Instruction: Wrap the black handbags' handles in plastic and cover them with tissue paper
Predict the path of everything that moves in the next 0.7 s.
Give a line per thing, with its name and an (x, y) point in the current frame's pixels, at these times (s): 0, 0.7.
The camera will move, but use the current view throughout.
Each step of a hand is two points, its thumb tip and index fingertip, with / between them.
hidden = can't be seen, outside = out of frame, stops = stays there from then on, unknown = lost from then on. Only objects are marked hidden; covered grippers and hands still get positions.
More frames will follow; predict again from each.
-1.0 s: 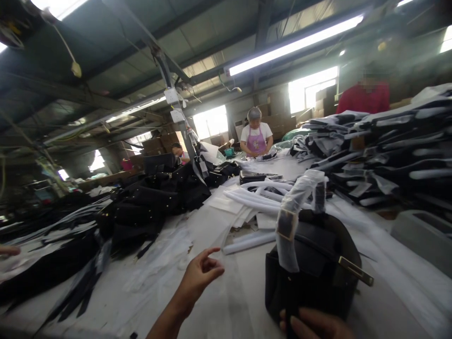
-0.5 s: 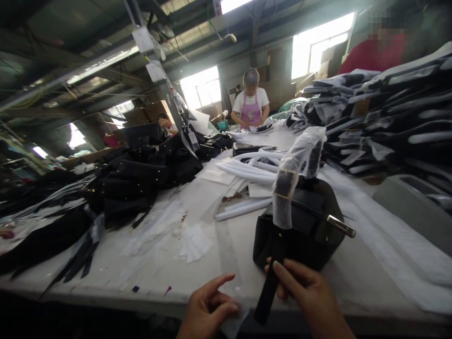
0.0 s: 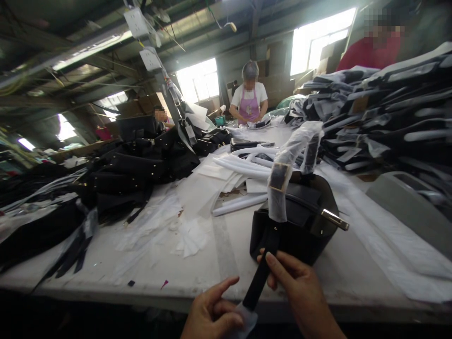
small translucent plastic sleeve: (244, 320) (263, 286)
left hand: (243, 317)/(237, 278) (266, 257)/(256, 241)
right hand: (265, 255)/(258, 255) (278, 259)/(268, 263)

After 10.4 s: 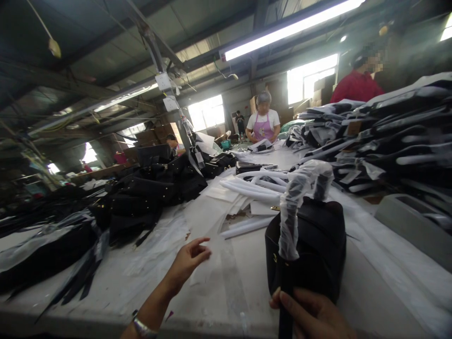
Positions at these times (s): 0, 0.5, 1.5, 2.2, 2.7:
small translucent plastic sleeve: (210, 252) (260, 294) outside (262, 337) (277, 317)
left hand: (211, 250)/(210, 242) (260, 297)/(258, 306) outside (265, 320)/(265, 328) (281, 287)/(280, 290)
right hand: (278, 290)/(271, 308) (273, 292)/(269, 311) (278, 279)/(265, 284) (270, 286)/(263, 292) (290, 296)/(284, 287)

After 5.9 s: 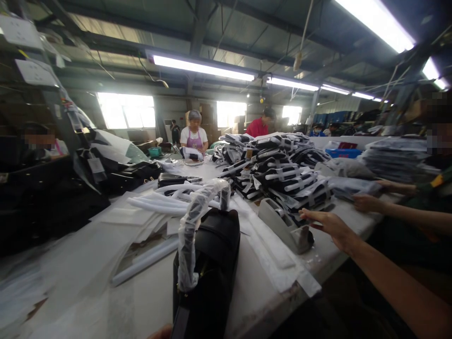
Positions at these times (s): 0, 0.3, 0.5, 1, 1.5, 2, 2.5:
strip of clear tape: (299, 216) (302, 229) (301, 230) (299, 250) (180, 320) (184, 323) (188, 321)
right hand: (303, 212)/(299, 219) (307, 225)/(308, 232) (304, 229)/(308, 237) (294, 251)/(297, 260) (171, 324)/outside (176, 335)/outside (188, 332)/outside

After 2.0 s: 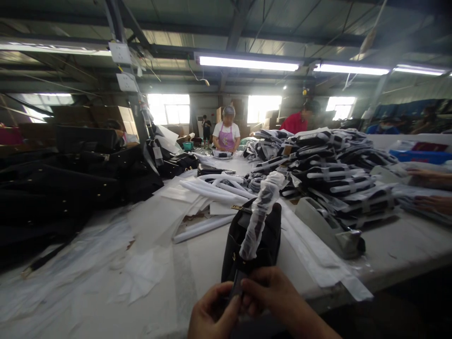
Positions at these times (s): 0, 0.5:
left hand: (242, 295)/(239, 290) (241, 298)/(232, 297)

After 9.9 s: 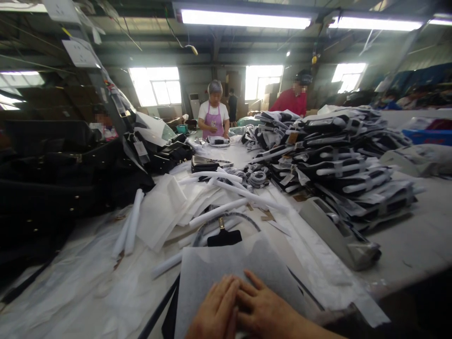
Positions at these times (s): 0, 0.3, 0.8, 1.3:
left hand: (233, 309)/(235, 285) (228, 306)/(229, 284) (229, 308)/(232, 293) (227, 309)/(231, 294)
right hand: outside/(221, 318) (247, 294)/(238, 288) (240, 298)/(237, 303) (240, 297)/(240, 303)

